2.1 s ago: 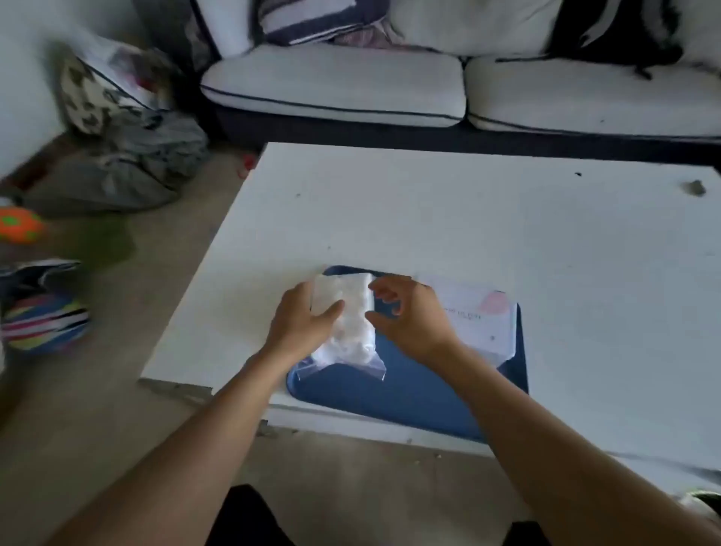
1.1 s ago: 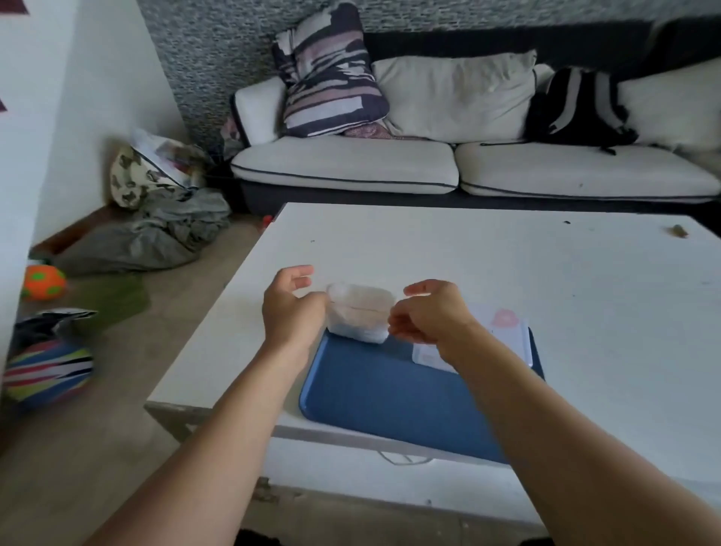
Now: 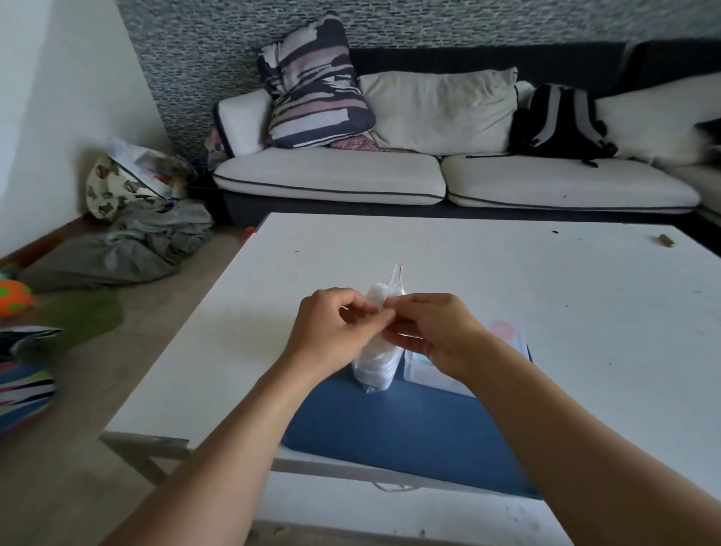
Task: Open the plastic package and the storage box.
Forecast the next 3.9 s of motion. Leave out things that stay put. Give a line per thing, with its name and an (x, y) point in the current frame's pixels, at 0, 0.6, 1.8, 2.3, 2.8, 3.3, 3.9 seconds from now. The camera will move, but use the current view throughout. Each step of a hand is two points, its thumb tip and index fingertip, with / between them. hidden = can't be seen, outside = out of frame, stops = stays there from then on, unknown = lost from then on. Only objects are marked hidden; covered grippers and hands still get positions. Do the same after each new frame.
clear plastic package of cotton towels: (379, 347) (376, 341) (362, 347) (366, 324) (352, 350) (334, 341) (334, 341)
clear plastic storage box with hinged lid: (467, 360) (467, 360) (467, 360) (467, 360) (457, 359) (471, 376) (473, 382)
left hand: (388, 312)/(379, 314) (371, 308)/(366, 316) (352, 287)/(356, 293) (334, 328)/(358, 300) (366, 375)/(367, 324) (424, 387)/(416, 365) (421, 392)/(416, 393)
right hand: (387, 308)/(382, 314) (385, 309)/(382, 316) (385, 329)/(394, 320) (387, 336)/(390, 326) (471, 377)/(459, 348) (458, 394)/(453, 319) (535, 274)/(571, 269)

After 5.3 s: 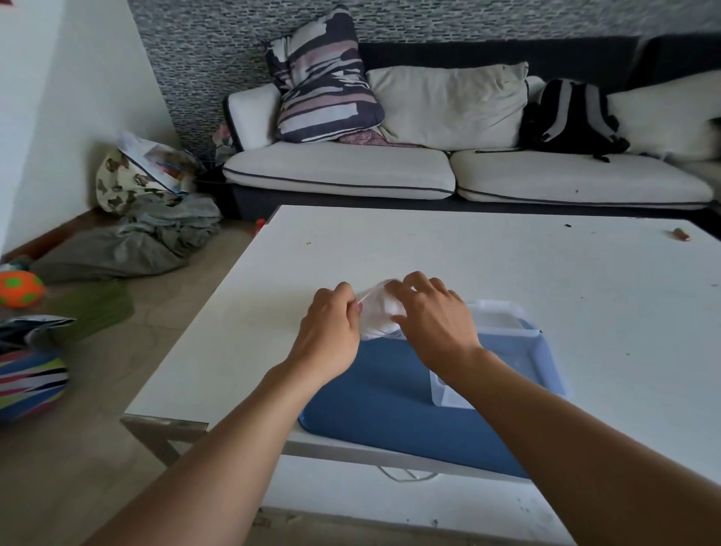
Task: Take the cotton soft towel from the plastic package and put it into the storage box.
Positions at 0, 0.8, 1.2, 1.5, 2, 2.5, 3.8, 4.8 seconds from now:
clear plastic package of cotton towels: (374, 313) (363, 323) (375, 331) (357, 327) (357, 327) (357, 327) (357, 327) (359, 314)
stack of white cotton towels: hidden (384, 357) (428, 308) (431, 311) (435, 298) (478, 306) hidden (538, 344)
left hand: (353, 300)/(347, 314) (350, 340)/(345, 333) (383, 296)/(375, 288) (412, 265)/(425, 283) (447, 284)/(460, 296) (461, 284)/(453, 274) (471, 392)/(452, 395) (335, 318)/(333, 343)
right hand: (398, 314)/(390, 285) (387, 367)/(387, 353) (418, 312)/(420, 284) (422, 284)/(412, 288) (459, 263)/(435, 288) (463, 300)/(472, 313) (516, 349)/(521, 367) (369, 329)/(368, 295)

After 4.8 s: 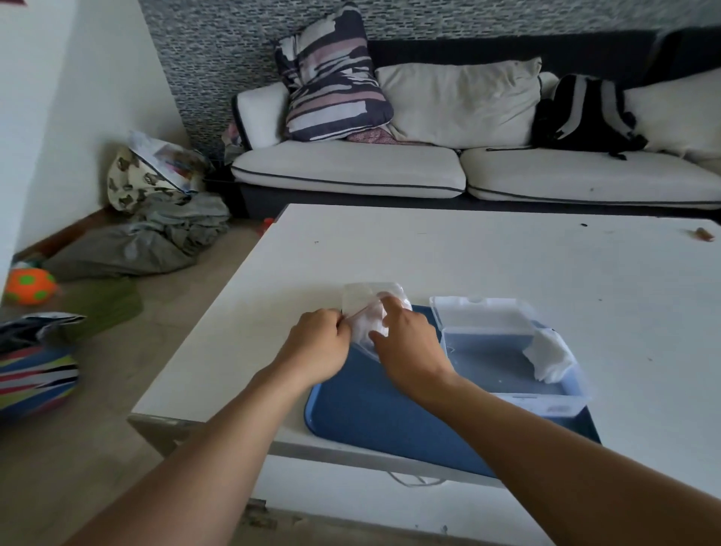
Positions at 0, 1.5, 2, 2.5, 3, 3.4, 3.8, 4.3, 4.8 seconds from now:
clear plastic package of cotton towels: (367, 314) (368, 329) stops
stack of white cotton towels: hidden (417, 314) (431, 312) (437, 314) (443, 309) (455, 305) (455, 320) (449, 318) (530, 347)
left hand: (343, 318)/(341, 344) (388, 267)/(412, 299) (403, 279)/(451, 299) (419, 263)/(464, 291) (451, 274)/(479, 294) (450, 255)/(484, 284) (454, 276)/(483, 299) (411, 262)/(451, 287) (491, 342)/(475, 325)
right hand: (378, 330)/(377, 295) (419, 315)/(405, 304) (408, 354)/(423, 266) (415, 352)/(417, 276) (411, 349)/(417, 257) (425, 328)/(433, 250) (455, 317)/(441, 285) (437, 308)/(425, 297) (519, 338)/(543, 335)

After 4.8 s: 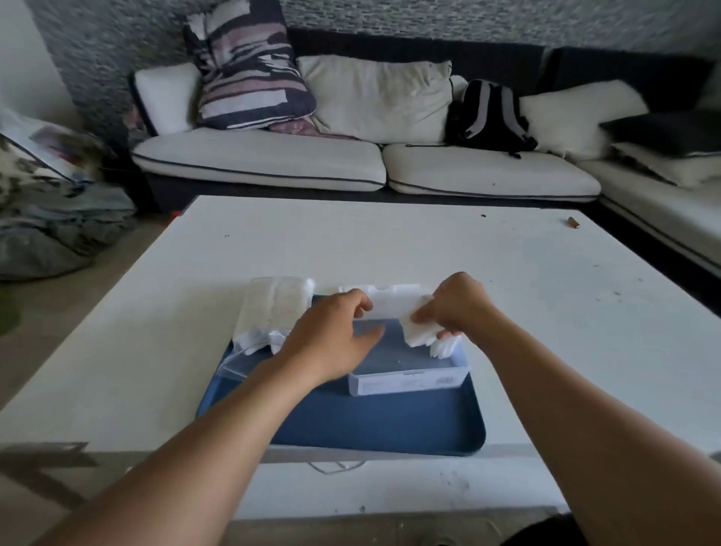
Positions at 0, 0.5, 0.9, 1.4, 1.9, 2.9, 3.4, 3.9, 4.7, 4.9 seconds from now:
stack of white cotton towels: (421, 326) (426, 340) (425, 335) (426, 337) (429, 333) (425, 324) (431, 324) (427, 324) (436, 326) (443, 333)
left hand: (383, 325)/(372, 310) (386, 373)/(380, 358) (385, 373)/(380, 358) (386, 374)/(382, 361) (423, 349)/(405, 349) (414, 329)/(414, 344) (431, 338)/(424, 353) (414, 312)/(407, 339) (437, 335)/(426, 346) (438, 341)/(433, 348)
right hand: (414, 319)/(435, 316) (430, 329)/(436, 314) (409, 284)/(435, 297) (419, 313)/(421, 312) (432, 316)/(459, 331) (445, 330)/(456, 320) (450, 336)/(461, 323) (433, 325)/(443, 325) (452, 322)/(465, 319) (429, 304)/(461, 310)

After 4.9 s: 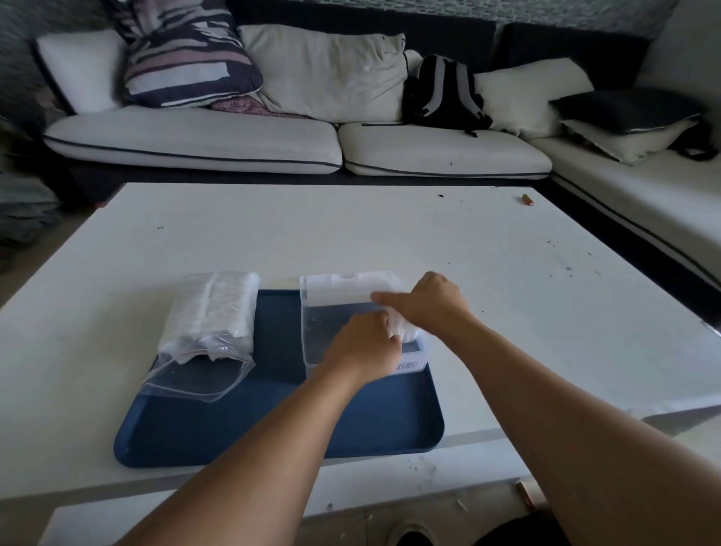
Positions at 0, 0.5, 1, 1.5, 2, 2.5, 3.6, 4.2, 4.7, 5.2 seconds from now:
clear plastic package of cotton towels: (210, 326) (210, 326) (216, 319) (196, 303) (208, 308) (207, 316) stops
stack of white cotton towels: hidden hidden hidden hidden hidden (210, 342) (241, 282) (250, 267) (244, 275) (242, 288)
left hand: (393, 331)/(387, 339) (391, 342)/(372, 343) (204, 376)/(185, 279) (136, 303)/(131, 317) (161, 314)/(150, 330) (189, 336)/(174, 318) (200, 243)/(226, 257) (238, 295)/(237, 290) (240, 292)/(225, 266) (252, 277)/(245, 253)
right hand: (381, 293)/(415, 297) (371, 297)/(398, 256) (222, 362)/(212, 375) (238, 306)/(216, 277) (239, 315)/(220, 279) (236, 340)/(223, 328) (255, 277)/(247, 259) (261, 261)/(259, 251) (256, 276)/(252, 262) (257, 284)/(246, 266)

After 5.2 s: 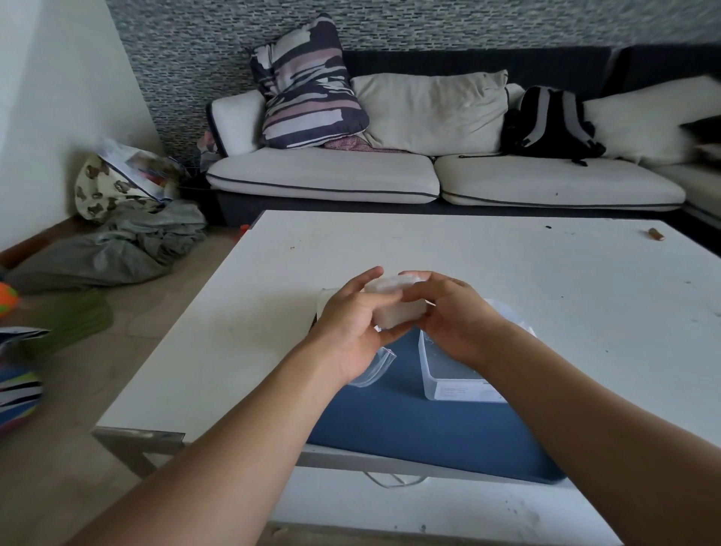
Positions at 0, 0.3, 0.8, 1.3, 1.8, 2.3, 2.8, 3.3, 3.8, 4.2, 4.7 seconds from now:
clear plastic package of cotton towels: (363, 356) (363, 356) (363, 356) (363, 356) (363, 356) (363, 356) (363, 356) (363, 356) (349, 324) (351, 315) (347, 307)
stack of white cotton towels: (398, 302) (403, 302) (413, 296) (490, 301) (487, 350) (488, 359) (486, 356) (485, 352) (488, 345) stops
left hand: (402, 294)/(392, 273) (406, 305)/(398, 273) (416, 282)/(402, 262) (456, 320)/(443, 290) (457, 390)/(446, 380) (458, 388)/(448, 382) (458, 390)/(447, 382) (451, 380)/(447, 362) (339, 351)/(313, 335) (333, 305)/(328, 314) (324, 308)/(324, 303)
right hand: (402, 300)/(390, 284) (404, 263)/(396, 288) (415, 264)/(411, 297) (482, 289)/(502, 302) (483, 336)/(507, 324) (458, 321)/(472, 334) (462, 346)/(475, 358) (463, 330)/(464, 337) (367, 369)/(366, 377) (368, 329)/(358, 304) (343, 318)/(354, 300)

